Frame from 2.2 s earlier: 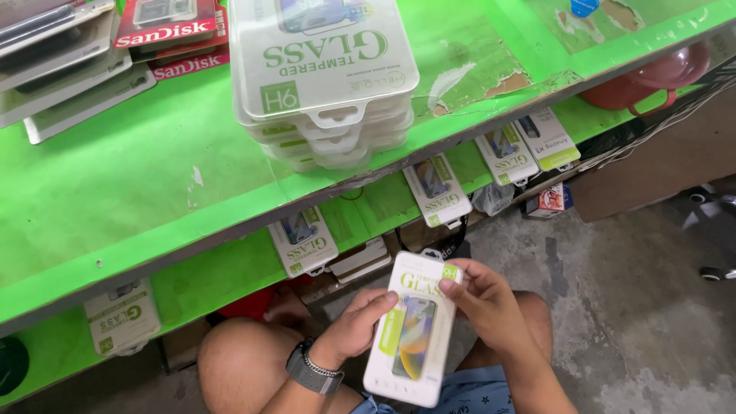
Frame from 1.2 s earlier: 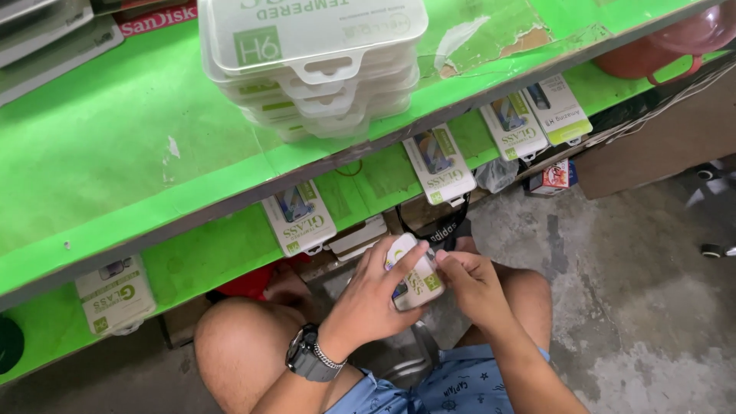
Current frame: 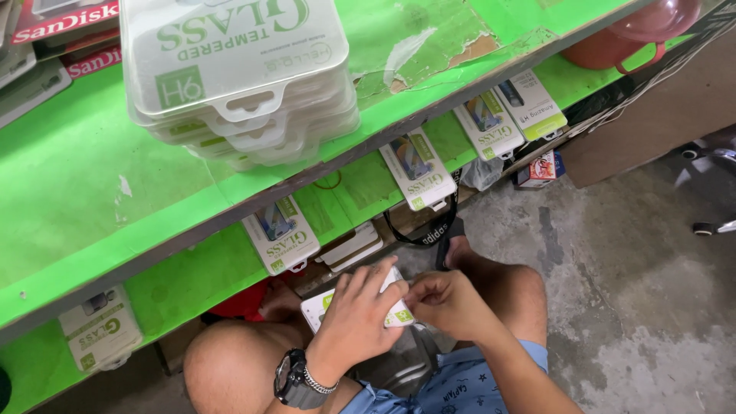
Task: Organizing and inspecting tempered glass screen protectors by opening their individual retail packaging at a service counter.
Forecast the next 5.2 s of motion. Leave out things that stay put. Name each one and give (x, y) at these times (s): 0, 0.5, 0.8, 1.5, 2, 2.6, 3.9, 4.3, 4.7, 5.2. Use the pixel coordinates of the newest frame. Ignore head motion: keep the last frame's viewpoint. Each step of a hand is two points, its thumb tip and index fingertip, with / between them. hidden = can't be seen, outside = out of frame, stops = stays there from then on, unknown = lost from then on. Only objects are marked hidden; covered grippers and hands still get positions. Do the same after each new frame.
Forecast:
tempered glass retail case: (357, 306) (351, 302) (353, 295) (358, 295) (363, 290) (380, 294) (368, 293) (382, 307) (380, 331) (394, 317)
clear glass screen protector: hidden (414, 262) (431, 243) (439, 242) (438, 246) (454, 279) (433, 267) hidden hidden hidden
left hand: (395, 325)/(401, 288) (394, 316)/(391, 279) (392, 307)/(385, 276) (392, 304)/(383, 280) (391, 302)/(379, 279) (397, 301)/(373, 275) (394, 307)/(387, 290) (405, 309)/(391, 277) (402, 298)/(387, 263) (365, 276)/(374, 251)
right hand: (410, 305)/(409, 309) (436, 272)/(432, 271) (481, 245)/(475, 237) (488, 246)/(482, 236) (490, 253)/(493, 226) (510, 310)/(513, 303) (456, 279)/(472, 254) (407, 287)/(394, 285) (400, 292)/(394, 273) (422, 260)/(415, 256)

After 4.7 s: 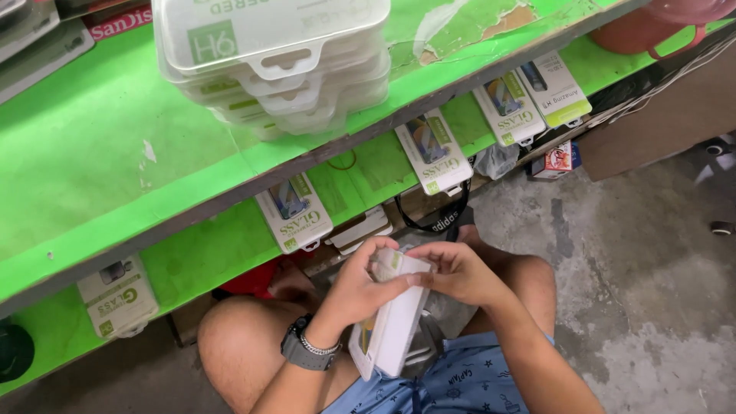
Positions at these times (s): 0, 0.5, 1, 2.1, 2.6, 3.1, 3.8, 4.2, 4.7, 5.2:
tempered glass retail case: (389, 313) (403, 301) (400, 290) (398, 251) (419, 220) (430, 208) (527, 107) (510, 103) stops
tempered glass retail case: (270, 21) (270, 21) (270, 21) (270, 21) (270, 21) (270, 21) (270, 21) (270, 21) (270, 21) (388, 207)
left hand: (412, 281)/(398, 247) (377, 257)/(386, 233) (385, 253)/(378, 231) (378, 248)/(384, 236) (386, 251)/(388, 234) (399, 261)/(397, 250) (374, 238)/(383, 231) (381, 241)/(388, 235) (389, 237)/(394, 238) (366, 233)/(386, 228)
right hand: (410, 276)/(405, 257) (434, 246)/(426, 241) (420, 256)/(418, 246) (424, 254)/(414, 268) (418, 276)/(422, 287) (409, 271)/(407, 275) (550, 119)/(552, 133) (499, 126)/(510, 104) (407, 92)/outside unknown

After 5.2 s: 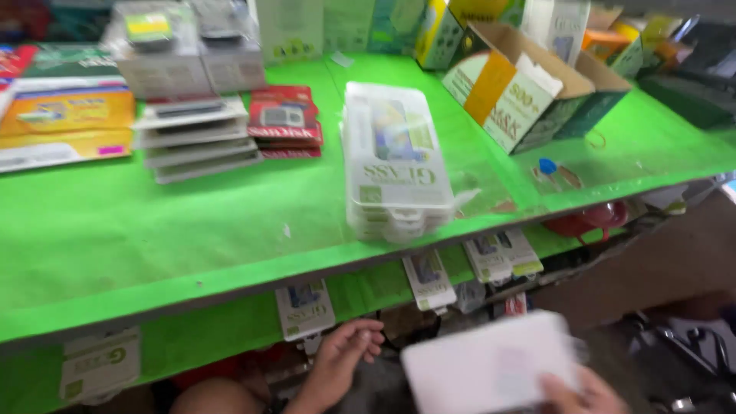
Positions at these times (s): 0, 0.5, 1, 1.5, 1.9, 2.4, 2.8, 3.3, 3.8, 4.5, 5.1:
tempered glass retail case: (406, 289) (418, 379) (407, 393) (398, 400) (368, 386) (364, 388) (364, 381) (361, 375) (364, 375) (371, 373) (379, 367)
clear glass screen protector: hidden hidden hidden hidden hidden hidden (425, 357) (439, 339) (482, 322) (457, 328) (459, 340)
left hand: (370, 334)/(385, 334) outside/(418, 358) (408, 404)/(405, 345) outside/(412, 368) outside/(405, 379) outside/(411, 377) (389, 411)/(405, 348) (390, 399)/(393, 339) (391, 398)/(390, 337) stops

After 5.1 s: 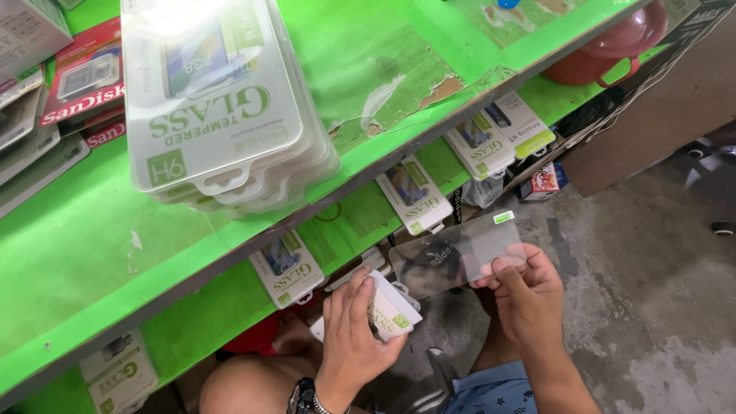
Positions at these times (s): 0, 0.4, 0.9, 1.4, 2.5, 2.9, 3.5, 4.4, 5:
tempered glass retail case: (370, 310) (370, 312) (366, 320) (375, 328) (397, 297) (394, 296) (395, 311) (403, 314) (401, 318)
clear glass screen protector: (457, 255) (456, 259) (430, 275) (402, 283) (415, 248) hidden hidden hidden hidden
left hand: (399, 327)/(369, 281) (397, 326)/(368, 280) (402, 331)/(380, 275) (410, 334)/(382, 273) (426, 334)/(367, 266) (407, 330)/(364, 265) (407, 325)/(379, 270) (387, 322)/(384, 278) (398, 324)/(388, 278)
right hand: (500, 262)/(507, 250) (499, 266)/(507, 254) (450, 290)/(461, 261) (416, 298)/(409, 285) (433, 256)/(430, 246) (417, 289)/(412, 264) (433, 272)/(427, 261) (413, 269)/(426, 257) (413, 272)/(413, 268)

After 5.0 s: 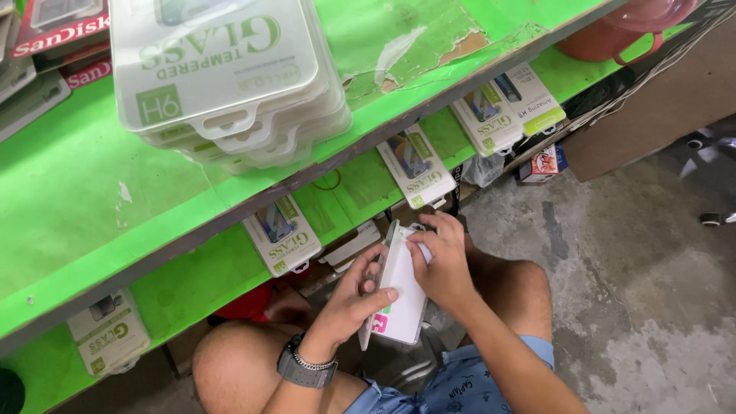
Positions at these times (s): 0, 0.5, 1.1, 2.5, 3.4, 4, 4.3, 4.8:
tempered glass retail case: (397, 287) (399, 287) (394, 268) (392, 268) (384, 266) (380, 261) (390, 266) (392, 264)
left hand: (394, 293)/(386, 248) (396, 294)/(388, 250) (368, 269)/(375, 238) (374, 270)/(367, 266) (373, 267)/(362, 260) (359, 267)/(357, 255) (364, 277)/(365, 262) (366, 276)/(363, 265)
right hand: (412, 243)/(412, 239) (412, 243)/(422, 218) (390, 306)/(383, 268) (394, 274)/(393, 246) (398, 283)/(397, 240) (398, 277)/(407, 236) (391, 313)/(378, 251) (409, 272)/(420, 223)

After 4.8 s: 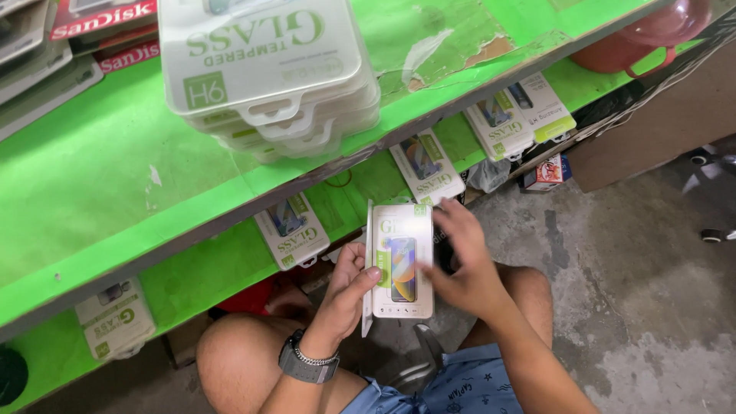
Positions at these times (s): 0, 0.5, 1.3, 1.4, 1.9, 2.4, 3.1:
tempered glass retail case: (400, 261) (383, 259) (405, 266) (402, 256) (423, 236) (452, 306) (441, 249)
left hand: (375, 272)/(372, 261) (405, 288)/(373, 260) (386, 273)/(386, 252) (384, 270)/(382, 253) (403, 283)/(407, 277) (406, 306)/(413, 286) (378, 253)/(383, 245)
right hand: (416, 270)/(430, 222) (415, 267)/(402, 265) (442, 234)/(435, 243) (423, 272)/(419, 278) (421, 304)/(418, 300) (492, 290)/(476, 280) (508, 241)/(497, 244)

